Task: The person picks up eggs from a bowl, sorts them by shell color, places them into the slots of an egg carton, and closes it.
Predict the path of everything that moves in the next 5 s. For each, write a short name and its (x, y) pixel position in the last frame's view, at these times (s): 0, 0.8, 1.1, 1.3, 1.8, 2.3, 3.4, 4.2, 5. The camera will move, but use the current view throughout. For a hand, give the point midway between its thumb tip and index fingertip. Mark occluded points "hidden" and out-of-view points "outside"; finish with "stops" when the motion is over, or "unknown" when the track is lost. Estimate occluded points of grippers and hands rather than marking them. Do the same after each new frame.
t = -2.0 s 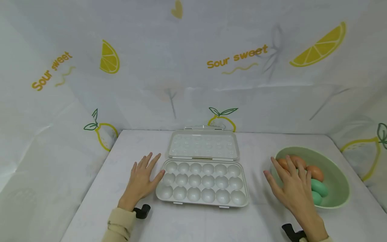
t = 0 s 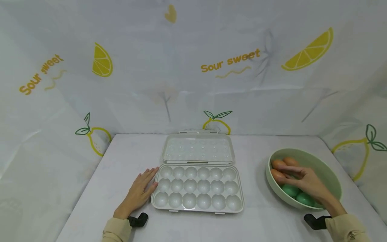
brown egg: (278, 177) (278, 177) (279, 176) (279, 173) (267, 163) (221, 158) (167, 172) stops
right hand: (285, 174) (279, 177) (282, 175) (282, 172) (270, 162) (225, 157) (167, 170) stops

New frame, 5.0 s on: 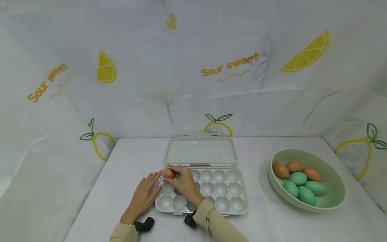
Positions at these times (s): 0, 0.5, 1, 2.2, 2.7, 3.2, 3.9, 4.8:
brown egg: (281, 170) (281, 170) (281, 170) (281, 170) (281, 170) (280, 171) (280, 171) (280, 160)
right hand: (170, 173) (182, 168) (228, 157) (290, 159) (287, 164) (283, 170) (281, 170) (283, 159)

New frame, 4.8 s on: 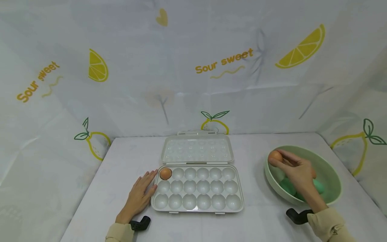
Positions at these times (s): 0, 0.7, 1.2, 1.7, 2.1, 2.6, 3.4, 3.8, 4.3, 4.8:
brown egg: (275, 158) (242, 153) (212, 153) (198, 149) (186, 155) (179, 166) (178, 173) stops
right hand: (279, 156) (246, 151) (214, 152) (199, 148) (187, 154) (180, 165) (178, 173) (177, 174) (178, 173) (186, 159)

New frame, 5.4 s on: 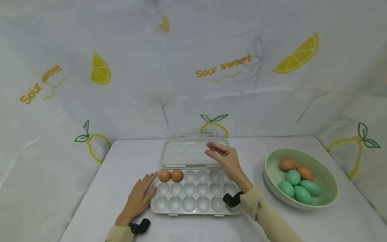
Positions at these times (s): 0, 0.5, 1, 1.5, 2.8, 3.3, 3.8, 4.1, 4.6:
brown egg: (287, 165) (287, 165) (287, 165) (287, 165) (283, 165) (281, 164) (279, 158) (272, 154) (247, 151)
right hand: (213, 148) (231, 151) (258, 151) (287, 156) (287, 163) (286, 163) (285, 157) (279, 153) (254, 149)

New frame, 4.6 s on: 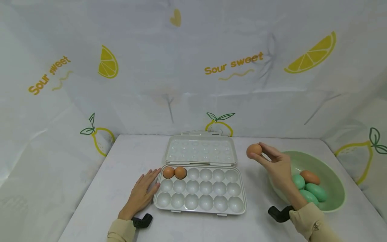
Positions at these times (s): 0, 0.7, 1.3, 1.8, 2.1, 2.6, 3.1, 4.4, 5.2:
brown egg: (254, 151) (210, 152) (197, 164) (196, 170) (193, 173) stops
right hand: (261, 150) (215, 151) (200, 164) (198, 170) (196, 174) (195, 175) (199, 167) (281, 159) (318, 166)

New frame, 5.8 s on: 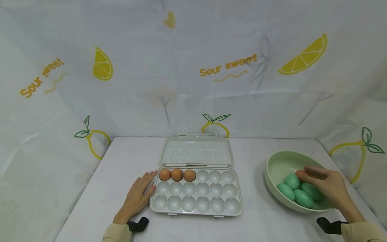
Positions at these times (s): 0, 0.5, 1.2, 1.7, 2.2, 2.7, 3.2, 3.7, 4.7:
brown egg: (304, 175) (298, 175) (293, 171) (289, 163) (266, 160) (235, 159) (217, 164) (209, 162) (205, 168)
right hand: (308, 172) (303, 171) (298, 171) (295, 161) (269, 158) (239, 159) (219, 165) (212, 163) (207, 169)

